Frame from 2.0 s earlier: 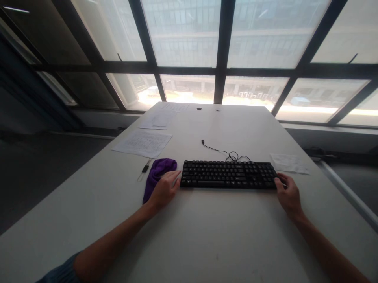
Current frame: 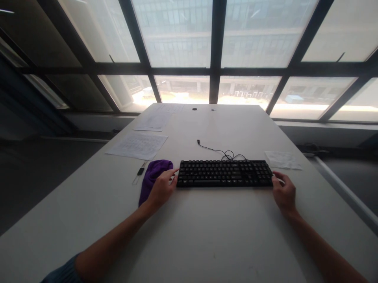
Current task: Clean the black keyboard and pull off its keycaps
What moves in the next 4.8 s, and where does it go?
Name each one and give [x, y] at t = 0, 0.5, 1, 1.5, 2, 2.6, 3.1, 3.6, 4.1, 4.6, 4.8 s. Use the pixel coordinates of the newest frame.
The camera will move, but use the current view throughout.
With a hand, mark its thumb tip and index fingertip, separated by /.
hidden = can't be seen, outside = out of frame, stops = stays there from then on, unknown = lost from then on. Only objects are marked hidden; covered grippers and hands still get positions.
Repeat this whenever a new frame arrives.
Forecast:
pink round-headed brush: hidden hidden hidden hidden hidden outside outside [205, 193] [185, 175] [187, 166] [190, 162]
left hand: [176, 176]/[179, 169] [180, 179]/[181, 170] [180, 180]/[185, 174] [185, 183]/[188, 178] [185, 183]/[189, 176] [187, 183]/[189, 175] [185, 183]/[190, 176] [203, 205]/[201, 190] [183, 181]/[185, 174] [177, 178]/[180, 170] [177, 179]/[180, 171]
right hand: [273, 176]/[273, 173] [272, 176]/[271, 173] [271, 179]/[268, 176] [266, 183]/[261, 179] [287, 189]/[282, 186] outside [366, 206]/[376, 209] [200, 197]/[202, 186] [192, 177]/[188, 183] [201, 171]/[192, 164] [202, 169]/[194, 162]

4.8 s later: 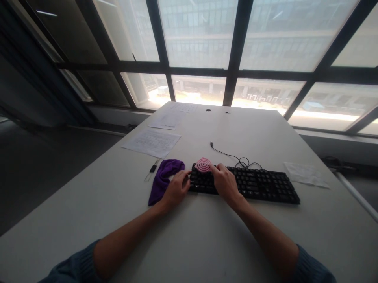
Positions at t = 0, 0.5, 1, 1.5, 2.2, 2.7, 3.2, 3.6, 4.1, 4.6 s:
pink round-headed brush: [204, 164] [201, 166] [200, 167] [196, 175] [199, 173] [204, 167] [200, 174] [196, 178] [197, 176] [200, 173]
right hand: [215, 173]/[207, 165] [214, 173]/[206, 167] [212, 173]/[206, 169] [207, 177]/[202, 176] [215, 176]/[204, 172] [218, 172]/[208, 166] [215, 176]/[203, 172] [211, 180]/[200, 175] [213, 177]/[201, 173] [216, 175]/[203, 170]

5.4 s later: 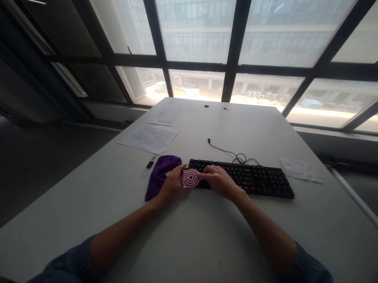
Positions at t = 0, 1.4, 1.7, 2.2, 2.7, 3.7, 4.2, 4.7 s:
pink round-headed brush: [191, 178] [203, 167] [204, 167] [206, 166] [201, 166] [210, 160] [209, 168] [210, 171]
right hand: [206, 177]/[195, 175] [211, 170]/[209, 166] [212, 170]/[210, 167] [216, 168]/[213, 165] [211, 169]/[207, 165] [220, 163]/[217, 162] [217, 168]/[215, 167] [218, 169]/[217, 168]

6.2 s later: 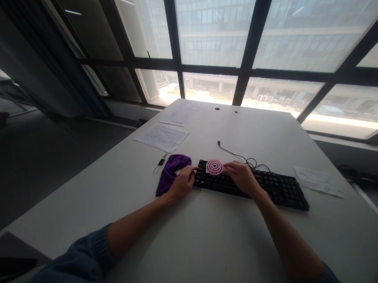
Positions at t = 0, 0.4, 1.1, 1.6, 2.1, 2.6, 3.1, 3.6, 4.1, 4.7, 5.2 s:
pink round-headed brush: [215, 167] [226, 169] [211, 174] [218, 173] [220, 173] [222, 170] [226, 168] [220, 167] [219, 166] [219, 160] [217, 164]
right hand: [224, 169]/[223, 168] [235, 170]/[233, 168] [222, 175]/[218, 175] [229, 174]/[226, 174] [232, 173]/[229, 174] [234, 170]/[230, 171] [238, 169]/[235, 169] [231, 169]/[225, 167] stops

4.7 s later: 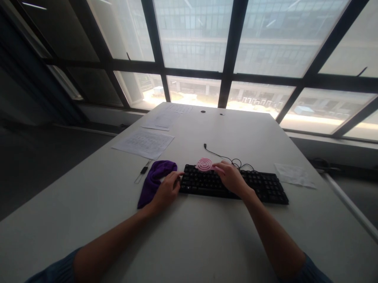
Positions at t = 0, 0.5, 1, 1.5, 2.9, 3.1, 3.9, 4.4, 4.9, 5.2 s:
pink round-headed brush: [205, 164] [203, 168] [213, 172] [209, 177] [203, 184] [207, 184] [205, 176] [207, 174] [208, 178] [218, 171]
left hand: [179, 182]/[185, 175] [179, 182]/[185, 175] [179, 182]/[185, 175] [179, 182]/[185, 175] [179, 181]/[185, 174] [179, 181]/[185, 175] [192, 194]/[195, 179] [190, 191]/[195, 184] [194, 198]/[199, 189] [193, 199]/[198, 191]
right hand: [217, 169]/[212, 168] [215, 171]/[210, 170] [225, 173]/[220, 172] [221, 177]/[216, 175] [214, 185]/[212, 182] [218, 183]/[216, 181] [216, 179]/[213, 176] [218, 183]/[214, 179] [220, 189]/[216, 182] [226, 184]/[222, 177]

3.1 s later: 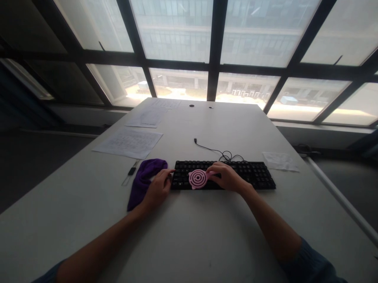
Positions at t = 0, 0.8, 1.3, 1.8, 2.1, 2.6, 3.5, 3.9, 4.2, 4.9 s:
pink round-headed brush: [198, 178] [196, 171] [198, 169] [199, 173] [208, 165] [211, 171] [210, 176] [206, 179] [206, 179] [216, 169]
left hand: [169, 179]/[175, 172] [183, 190]/[186, 174] [181, 187]/[186, 180] [185, 194]/[190, 185] [185, 195]/[190, 186] [184, 193]/[187, 178] [185, 192]/[190, 183] stops
right hand: [209, 177]/[206, 174] [207, 173]/[203, 170] [208, 176]/[204, 173] [211, 182]/[206, 176] [216, 176]/[212, 170] [222, 181]/[217, 174] [224, 184]/[216, 178] [221, 187]/[213, 182] [221, 187]/[213, 182] [229, 178]/[222, 171]

